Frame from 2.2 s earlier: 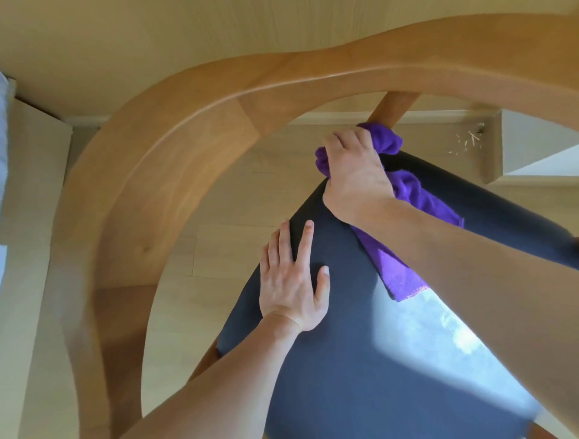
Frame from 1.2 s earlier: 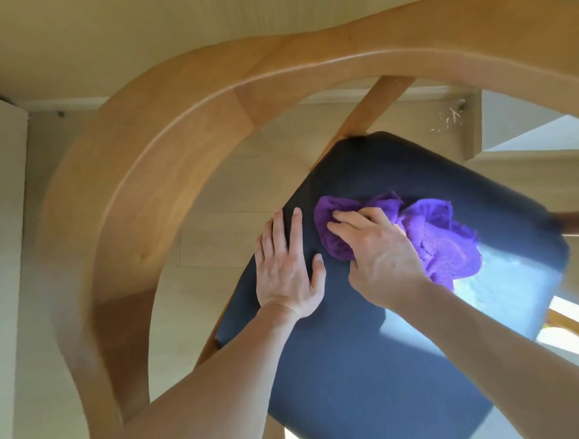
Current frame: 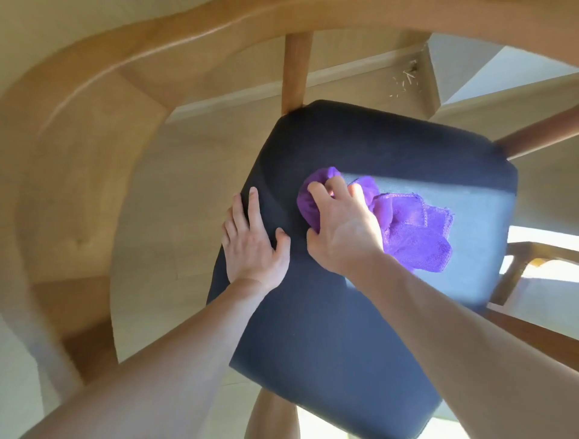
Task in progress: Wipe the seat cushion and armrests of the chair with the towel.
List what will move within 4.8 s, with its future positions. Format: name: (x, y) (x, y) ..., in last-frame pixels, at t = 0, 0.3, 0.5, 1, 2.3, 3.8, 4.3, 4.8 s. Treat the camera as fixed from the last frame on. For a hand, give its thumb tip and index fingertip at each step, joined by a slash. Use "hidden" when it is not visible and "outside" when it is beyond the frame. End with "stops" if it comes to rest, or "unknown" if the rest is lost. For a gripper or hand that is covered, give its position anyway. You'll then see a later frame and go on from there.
purple towel: (385, 219) (421, 249) (395, 228) (429, 275) (459, 331) (534, 327) (485, 291) (493, 273)
left hand: (278, 232)/(251, 192) (277, 230)/(250, 191) (315, 272)/(292, 244) (298, 294)/(299, 255) (315, 283)/(323, 276) (378, 314)/(372, 285) stops
right hand: (315, 228)/(315, 195) (359, 258)/(353, 252) (384, 178)/(404, 154) (374, 274)/(364, 258) (428, 296)/(419, 289) (541, 262)/(520, 260) (493, 271)/(490, 272) (513, 243)/(509, 231)

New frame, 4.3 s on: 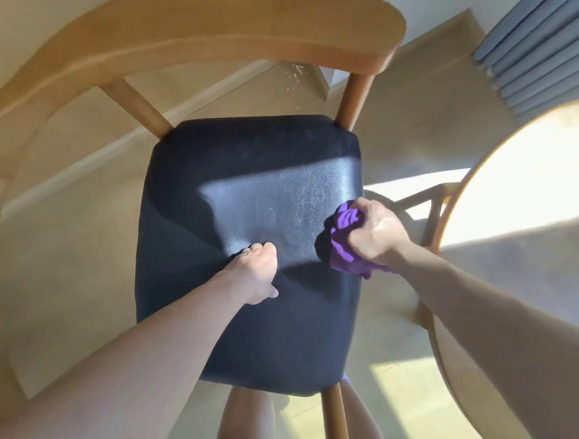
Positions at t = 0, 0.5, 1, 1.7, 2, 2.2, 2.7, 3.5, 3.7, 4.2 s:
purple towel: (348, 243) (357, 226) (358, 296) (344, 342) (343, 283) (347, 340) (332, 309) (322, 299) (330, 326) (294, 273)
left hand: (279, 288)/(266, 265) (279, 289)/(265, 265) (278, 287)/(265, 264) (278, 290)/(264, 263) (279, 291)/(266, 261) (262, 290)/(262, 261) (260, 291)/(248, 279) (267, 356)/(248, 313) (267, 359)/(252, 312) (266, 353)/(253, 295)
right hand: (349, 225)/(350, 226) (364, 197)/(359, 188) (372, 281)/(366, 265) (355, 315)/(367, 297) (311, 289)/(323, 270) (317, 350)/(317, 330) (300, 295)/(303, 278) (290, 293)/(283, 273) (306, 341)/(300, 336) (268, 235)/(269, 216)

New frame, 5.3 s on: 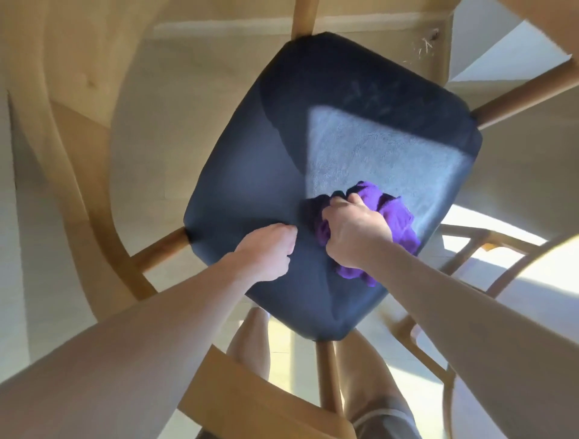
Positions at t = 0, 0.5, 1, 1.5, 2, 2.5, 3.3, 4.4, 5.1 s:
purple towel: (375, 226) (358, 203) (321, 190) (341, 202) (302, 168) (301, 135) (301, 112) (285, 103) (265, 116)
left hand: (282, 253)/(285, 248) (264, 243)/(260, 221) (266, 243)/(261, 216) (253, 220)/(243, 203) (254, 217)/(243, 192) (253, 215)/(237, 191) (254, 214)/(238, 192) (249, 214)/(239, 193) (247, 237)/(233, 204)
right hand: (336, 230)/(327, 222) (311, 201)/(301, 182) (323, 148)/(305, 131) (306, 212)/(297, 210) (268, 157)/(262, 151) (293, 70)/(283, 74) (268, 46)/(285, 36) (243, 114)/(240, 111) (220, 115)/(224, 115)

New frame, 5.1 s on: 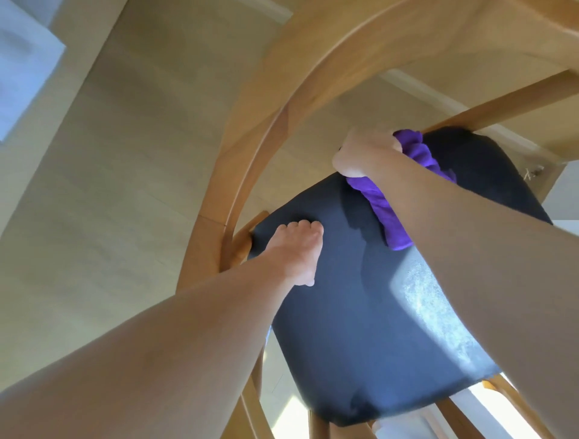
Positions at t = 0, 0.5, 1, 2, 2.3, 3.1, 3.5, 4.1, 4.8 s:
purple towel: (395, 181) (401, 194) (374, 183) (401, 203) (439, 234) (442, 360) (436, 293) (460, 403) (401, 413)
left hand: (309, 278)/(311, 239) (311, 280)/(312, 239) (310, 278)/(312, 234) (310, 278)/(310, 238) (310, 278)/(309, 241) (309, 281)/(307, 236) (315, 298)/(320, 291) (315, 311)/(320, 296) (316, 312)/(317, 288)
right hand: (351, 155)/(356, 157) (381, 187)/(366, 191) (333, 191)/(323, 202) (379, 248)/(363, 238) (403, 270)/(385, 264) (389, 374)/(384, 353) (381, 258)/(389, 236) (407, 371)/(400, 360) (356, 418)/(355, 391)

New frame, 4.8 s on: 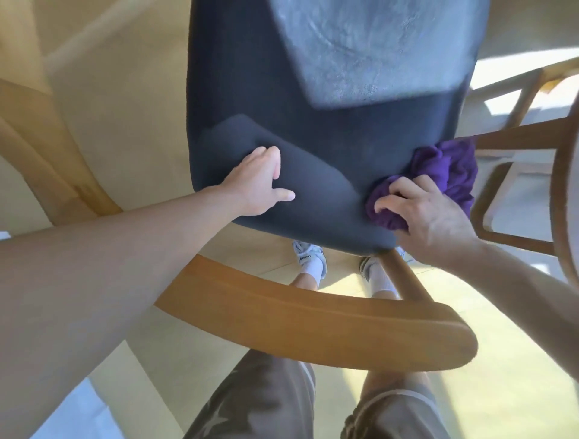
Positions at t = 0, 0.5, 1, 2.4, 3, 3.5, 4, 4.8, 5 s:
purple towel: (430, 181) (429, 202) (419, 240) (301, 127) (273, 126) (272, 103) (247, 130) (300, 120) (334, 131)
left hand: (292, 191)/(270, 175) (292, 187)/(287, 180) (325, 217)/(325, 203) (285, 195)/(258, 175) (278, 197)/(259, 175) (286, 195)/(259, 178) (283, 195)/(258, 176) (285, 194)/(259, 178) (283, 194)/(257, 181)
right hand: (402, 223)/(382, 208) (433, 202)/(413, 178) (413, 266)/(388, 244) (245, 81)/(223, 73) (228, 122)/(209, 133) (220, 63)/(202, 90) (195, 151)/(196, 158) (290, 125)/(283, 123) (326, 143)/(314, 137)

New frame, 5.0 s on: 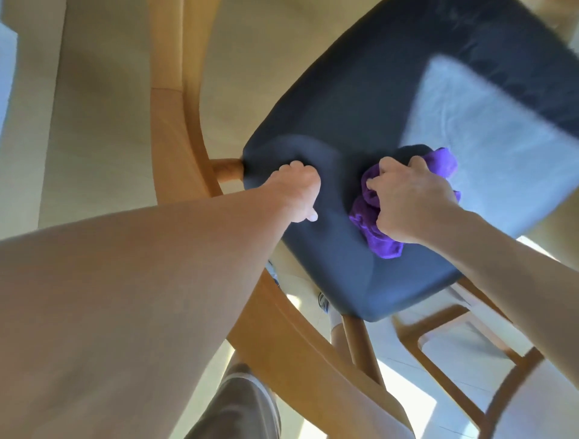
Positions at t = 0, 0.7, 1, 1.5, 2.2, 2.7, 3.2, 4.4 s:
purple towel: (398, 201) (428, 306) (450, 269) (419, 292) (455, 187) (459, 281) (423, 290) (393, 353)
left hand: (315, 213)/(301, 185) (315, 216)/(297, 199) (315, 214)/(298, 189) (315, 214)/(300, 184) (317, 215)/(304, 180) (318, 210)/(326, 199) (326, 227)/(339, 204) (325, 223)/(337, 198)
right hand: (386, 205)/(377, 191) (403, 309)/(405, 312) (476, 241)/(468, 200) (394, 282)/(393, 266) (382, 187)/(381, 168) (406, 282)/(397, 271) (375, 295)/(377, 267) (395, 350)/(402, 330)

